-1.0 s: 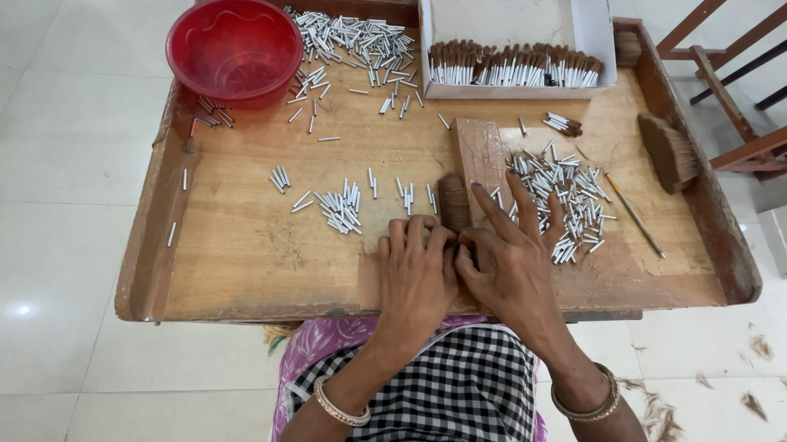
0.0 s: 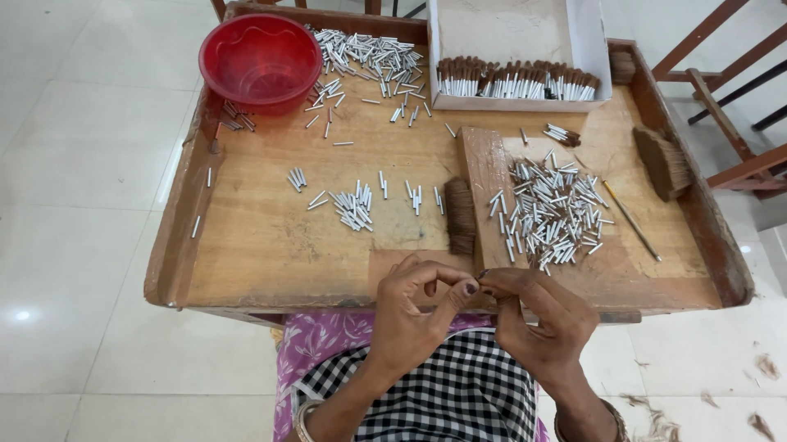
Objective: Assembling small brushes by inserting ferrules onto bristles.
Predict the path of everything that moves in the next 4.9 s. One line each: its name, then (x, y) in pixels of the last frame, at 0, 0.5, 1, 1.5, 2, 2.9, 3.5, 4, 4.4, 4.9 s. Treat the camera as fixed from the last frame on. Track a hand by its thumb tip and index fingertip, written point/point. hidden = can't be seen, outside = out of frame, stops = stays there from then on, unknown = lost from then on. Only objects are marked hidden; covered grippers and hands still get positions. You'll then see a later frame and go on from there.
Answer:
small tuft of brown bristles: (480, 284) (473, 278) (467, 278) (460, 287) (468, 302) (464, 299) (486, 307) hidden hidden hidden
small silver ferrule: hidden hidden (377, 245) (375, 288) (461, 306) (457, 298) (479, 304) hidden hidden hidden
small tuft of brown bristles: hidden hidden hidden hidden hidden hidden hidden (476, 238) (477, 244) (498, 266)
left hand: (475, 289)/(469, 281) (359, 227)/(370, 215) (365, 244)/(378, 223) (368, 276)/(364, 275) (443, 304)/(445, 299) (443, 295)/(443, 289) (458, 298)/(461, 296) (471, 262)/(466, 217) (474, 253)/(469, 232) (494, 263)/(490, 261)
right hand: (513, 285)/(493, 275) (496, 281)/(482, 272) (477, 282)/(473, 276) (470, 290)/(465, 286) (482, 300)/(478, 297) (482, 307)/(471, 288) (511, 300)/(497, 297) (487, 247)/(487, 236) (486, 251)/(489, 241) (506, 284)/(513, 247)

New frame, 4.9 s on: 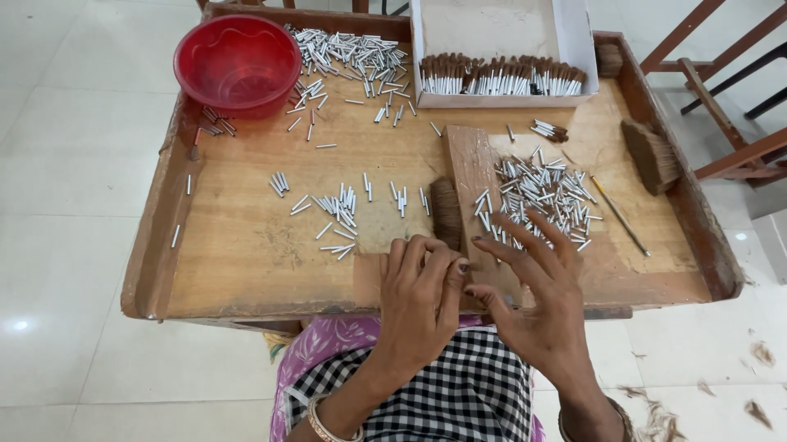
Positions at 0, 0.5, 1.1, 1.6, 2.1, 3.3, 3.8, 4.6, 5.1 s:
small tuft of brown bristles: (465, 268) (456, 290) (426, 291) (450, 299) (437, 299) hidden hidden hidden hidden
small silver ferrule: hidden hidden (366, 260) (438, 300) (428, 297) hidden hidden hidden hidden
small tuft of brown bristles: hidden hidden hidden hidden hidden (445, 240) (446, 244) (470, 280) (456, 290)
small silver ferrule: hidden hidden hidden (345, 252) (345, 252) (345, 252) (345, 252) (345, 252) (386, 275)
left hand: (460, 265)/(457, 263) (453, 292)/(450, 287) (350, 264)/(350, 259) (418, 301)/(423, 296) (414, 296)/(418, 288) (443, 275)/(427, 226) (442, 255)/(441, 229) (459, 279)/(460, 277) (410, 279)/(404, 271)
right hand: (475, 285)/(480, 248) (484, 294)/(470, 279) (443, 290)/(431, 286) (475, 295)/(460, 291) (461, 309)/(443, 291) (456, 254)/(458, 236) (456, 249)/(458, 239) (498, 284)/(484, 270) (484, 293)/(464, 282)

